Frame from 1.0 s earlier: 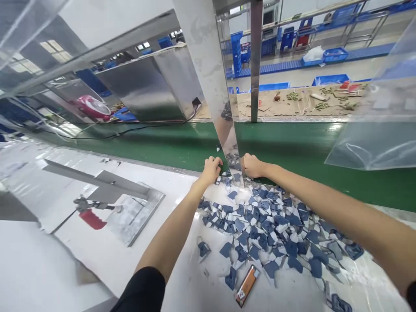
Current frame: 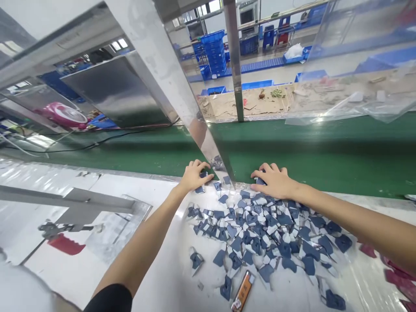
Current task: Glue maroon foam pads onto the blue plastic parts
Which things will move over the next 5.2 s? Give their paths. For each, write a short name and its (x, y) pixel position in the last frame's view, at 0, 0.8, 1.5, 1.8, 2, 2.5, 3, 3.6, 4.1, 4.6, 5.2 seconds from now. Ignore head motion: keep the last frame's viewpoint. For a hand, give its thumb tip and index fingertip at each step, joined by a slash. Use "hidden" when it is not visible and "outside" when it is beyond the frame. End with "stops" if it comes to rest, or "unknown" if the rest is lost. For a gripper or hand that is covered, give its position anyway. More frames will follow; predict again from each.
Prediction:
pile of blue and grey plastic parts: (263, 227) (256, 229) (251, 220) (249, 224) (248, 220) (245, 217) stops
left hand: (211, 171)/(206, 170) (224, 193)/(223, 187) (252, 207)/(253, 193) (273, 198)/(271, 194) (271, 203)/(264, 202) (335, 204)/(320, 191) outside outside outside outside outside
right hand: (253, 183)/(252, 179) (240, 199)/(239, 194) (272, 188)/(273, 179) unknown

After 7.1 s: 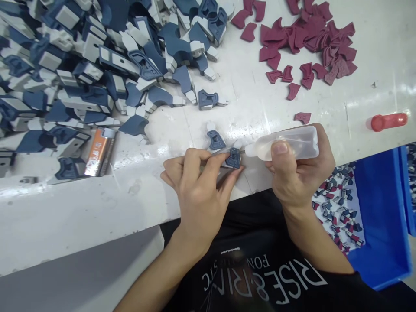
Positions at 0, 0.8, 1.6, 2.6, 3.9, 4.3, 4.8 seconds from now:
clear glue bottle: (285, 145) (314, 98) (267, 106) stops
blue and grey plastic part: (233, 158) (238, 154) (237, 153) (243, 163) (251, 162) (252, 166) (264, 168)
blue and grey plastic part: (215, 140) (217, 138) (205, 142) stops
maroon foam pad: (302, 117) hidden (301, 121) hidden (255, 161) (256, 170) (268, 167)
left hand: (236, 166)/(229, 155) (222, 148)/(209, 138) (237, 168)/(236, 152) (246, 173)/(241, 169) (245, 175)/(257, 175) (244, 175)/(252, 184) (252, 183)/(263, 191)
right hand: (274, 139)/(282, 153) (290, 113)/(303, 86) (304, 124)/(296, 120) (273, 196)/(259, 180) (246, 161)/(261, 159) (243, 154)/(260, 153) (259, 173)/(269, 184)

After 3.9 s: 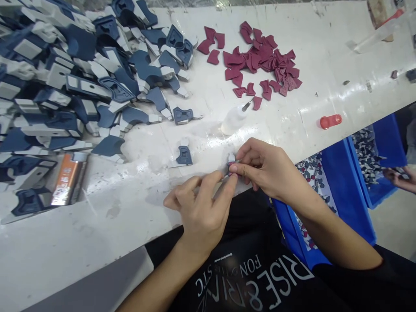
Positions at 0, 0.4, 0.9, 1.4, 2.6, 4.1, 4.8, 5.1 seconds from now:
clear glue bottle: (234, 120) (234, 120) (234, 120) (234, 120) (234, 120) (267, 163) (264, 170) (270, 170)
blue and grey plastic part: (229, 168) (231, 171) (240, 171) (259, 183) (254, 148) (254, 141) stops
blue and grey plastic part: (183, 156) (183, 156) (183, 156) (183, 156) (183, 156) (219, 168) stops
maroon foam pad: (232, 166) (234, 174) (244, 171) (267, 179) (256, 144) (258, 139) stops
left hand: (226, 180)/(236, 179) (226, 180)/(233, 188) (232, 187)/(242, 193) (254, 198)/(247, 194) (206, 176)/(185, 153) (226, 176)/(216, 171) stops
right hand: (224, 168)/(238, 164) (220, 162)/(236, 159) (235, 177)/(246, 185) (261, 182)/(266, 205) (240, 150)/(273, 166) (258, 159)/(258, 162) (254, 167)/(256, 168) (258, 165)/(262, 167)

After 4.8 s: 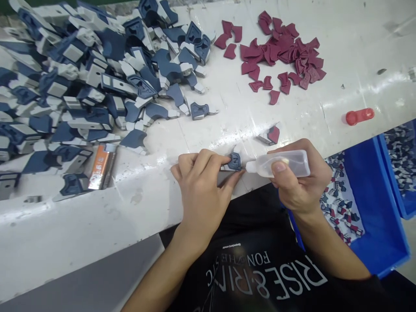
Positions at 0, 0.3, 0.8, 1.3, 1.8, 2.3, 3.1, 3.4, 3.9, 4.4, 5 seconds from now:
clear glue bottle: (281, 165) (288, 165) (278, 151) (279, 156) (309, 144) (244, 104) stops
maroon foam pad: hidden hidden hidden hidden hidden hidden hidden hidden hidden (268, 80) (293, 155)
maroon foam pad: hidden hidden hidden hidden hidden hidden hidden (229, 68) (217, 73) stops
maroon foam pad: hidden hidden hidden hidden hidden hidden hidden hidden (290, 82) (288, 94) (286, 107)
left hand: (241, 170)/(230, 166) (242, 170)/(230, 167) (238, 170)/(230, 167) (239, 170)/(230, 166) (239, 169)/(229, 166) (235, 167)/(227, 165) (236, 168)/(228, 164) (235, 167)/(226, 164) (234, 167)/(227, 163) (234, 167)/(227, 163) (238, 169)/(231, 166)
right hand: (270, 161)/(273, 163) (275, 160)/(279, 162) (270, 144)/(274, 151) (272, 151)/(274, 156) (294, 144)/(303, 137) (234, 119)/(237, 93) (267, 94)/(272, 95) (262, 42)/(263, 48) (281, 87)/(282, 88) (272, 81)/(269, 87) (281, 160)/(285, 157)

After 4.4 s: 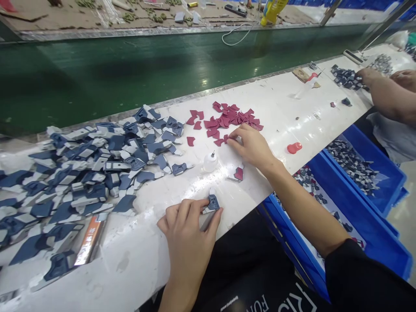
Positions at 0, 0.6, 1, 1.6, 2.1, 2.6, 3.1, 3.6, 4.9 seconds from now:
blue and grey plastic part: (211, 204) (213, 206) (218, 209) (219, 210) (218, 209) (218, 209) (233, 221) (236, 225) (233, 220)
maroon foam pad: (227, 139) (246, 193) (236, 210) (229, 199) (221, 209) (219, 209) (234, 227) (235, 233) (234, 223)
maroon foam pad: (242, 145) (244, 154) stops
left hand: (215, 209)/(208, 207) (218, 210)/(212, 208) (221, 216)/(214, 213) (222, 215)/(215, 215) (223, 215)/(216, 216) (224, 213)/(217, 216) (236, 235)/(226, 220) (236, 230)/(232, 245) (229, 221)/(230, 238)
right hand: (229, 139)/(229, 142) (238, 199)/(243, 195) (228, 216)/(237, 212) (225, 209)/(224, 197) (216, 211)/(220, 202) (216, 208)/(223, 201) (226, 219)/(243, 235) (230, 222)/(249, 237) (232, 216)/(243, 233)

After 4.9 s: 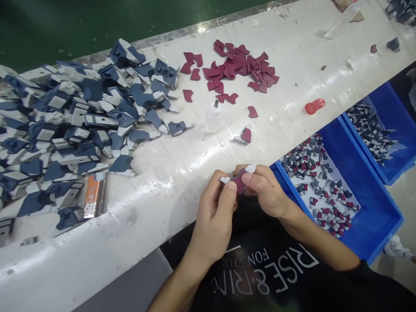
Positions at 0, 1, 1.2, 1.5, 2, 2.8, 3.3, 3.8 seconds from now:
blue and grey plastic part: (244, 136) (244, 136) (244, 136) (244, 136) (244, 136) (291, 157) hidden hidden
blue and grey plastic part: (238, 179) (253, 179) (259, 172) (255, 178) (282, 146) hidden hidden hidden
blue and grey plastic part: (177, 127) (177, 127) (177, 127) (177, 127) (177, 127) (177, 127) (177, 127) (183, 135)
maroon foam pad: (246, 135) (246, 135) (246, 135) (246, 135) (246, 135) (291, 156) hidden hidden
maroon foam pad: (239, 182) (253, 183) (256, 177) (254, 182) (275, 149) hidden hidden hidden
left hand: (234, 180)/(234, 197) (254, 185)/(252, 199) (258, 191)/(256, 195) (259, 185)/(253, 201) (255, 171)/(252, 186) (290, 166)/(289, 159) (160, 151)/(159, 126) (184, 143)/(175, 118)
right hand: (237, 175)/(249, 192) (256, 175)/(258, 191) (262, 167)/(262, 186) (259, 175)/(261, 190) (275, 140)/(272, 150) (316, 152)/(298, 157) unknown

